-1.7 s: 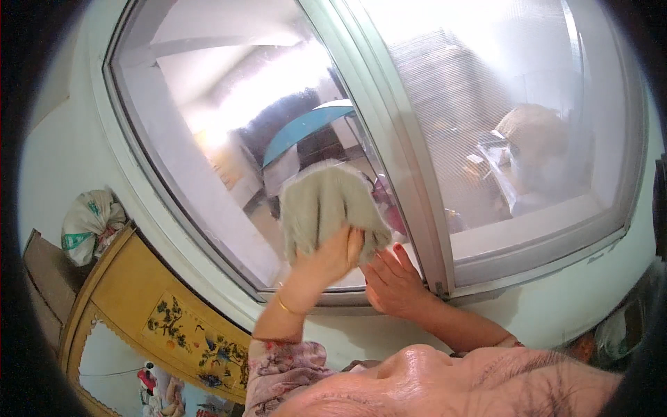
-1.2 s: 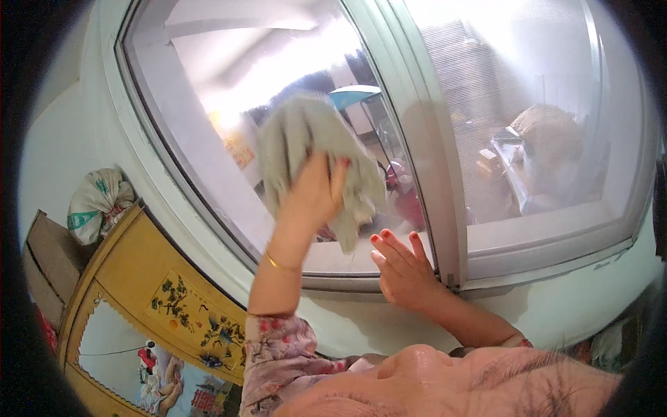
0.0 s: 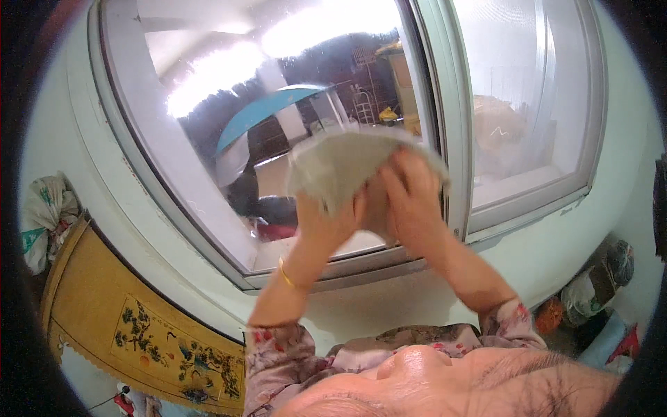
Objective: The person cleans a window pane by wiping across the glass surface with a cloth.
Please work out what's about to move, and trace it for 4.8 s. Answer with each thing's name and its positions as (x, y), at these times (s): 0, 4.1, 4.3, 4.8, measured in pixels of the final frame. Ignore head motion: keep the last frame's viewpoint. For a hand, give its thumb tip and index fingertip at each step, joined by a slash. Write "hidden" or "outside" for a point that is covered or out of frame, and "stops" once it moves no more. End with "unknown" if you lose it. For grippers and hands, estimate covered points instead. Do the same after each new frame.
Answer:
gray-green cleaning cloth: (363, 170) (289, 134) (264, 162) (223, 216)
left hand: (355, 191)/(352, 168) (283, 288)/(257, 264) (287, 287)/(260, 261) (278, 291)/(247, 274)
right hand: (384, 195)/(380, 167) (304, 127)/(276, 123) unknown

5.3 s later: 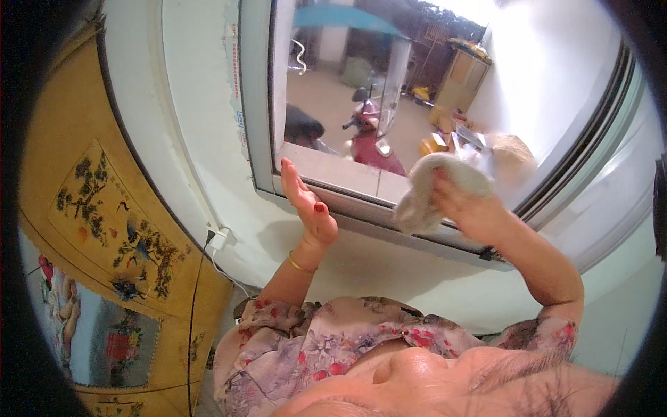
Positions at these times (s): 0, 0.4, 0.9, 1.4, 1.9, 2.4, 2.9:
gray-green cleaning cloth: (436, 188) (582, 29) (306, 32) (450, 210) (439, 201) (306, 166) (472, 235)
left hand: (321, 211)/(286, 167) (328, 213)/(296, 168) (325, 217)/(288, 174) (318, 213)/(280, 171) (316, 219)/(277, 176) (311, 213)/(272, 167) unknown

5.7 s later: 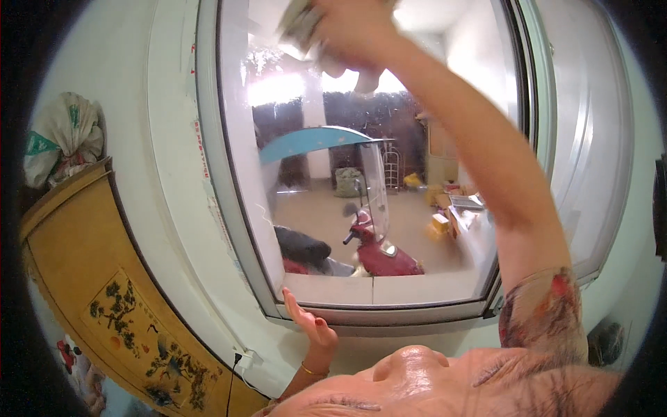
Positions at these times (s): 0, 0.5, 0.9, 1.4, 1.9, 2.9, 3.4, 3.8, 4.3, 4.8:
gray-green cleaning cloth: (318, 29) (272, 161) outside outside (259, 164) (392, 75) (422, 241) (423, 237) (424, 232) (472, 82)
right hand: (334, 38)/(318, 24) (263, 164)/(270, 157) outside outside (282, 179)/(261, 170) (403, 74)/(379, 63) (435, 251)/(411, 241) outside (435, 252)/(411, 240) (480, 93)/(462, 64)

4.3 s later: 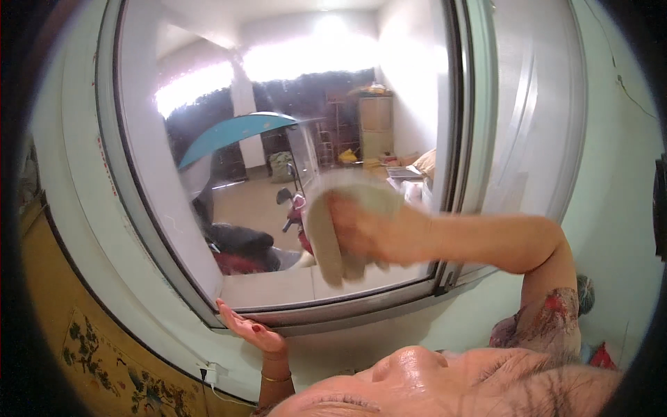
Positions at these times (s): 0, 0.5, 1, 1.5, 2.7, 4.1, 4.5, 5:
gray-green cleaning cloth: (349, 219) (391, 45) (415, 62) (410, 262) (391, 263) (351, 239) outside (282, 276)
right hand: (365, 239)/(335, 229) (402, 57)/(379, 26) (421, 50)/(411, 24) (417, 283)/(401, 257) (407, 275)/(384, 261) (366, 252)/(342, 238) outside (302, 279)/(273, 271)

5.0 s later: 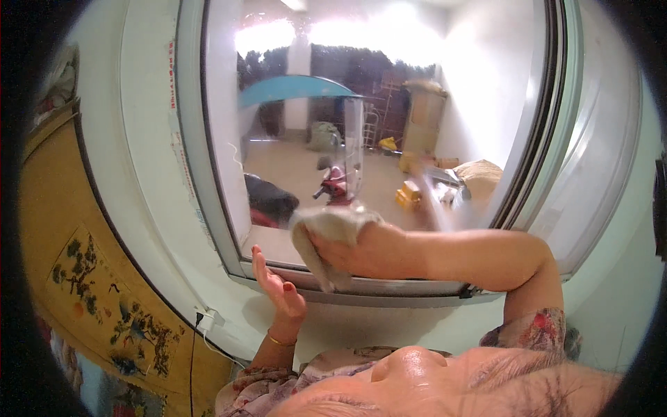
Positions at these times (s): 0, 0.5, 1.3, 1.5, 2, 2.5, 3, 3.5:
gray-green cleaning cloth: (328, 238) (425, 0) (267, 199) (326, 249) (499, 11) (403, 221) (514, 249) (546, 125)
right hand: (347, 245)/(321, 230) outside (289, 215)/(261, 195) (347, 261)/(320, 250) outside (408, 251)/(396, 228) (499, 263)/(515, 231) (541, 134)/(550, 101)

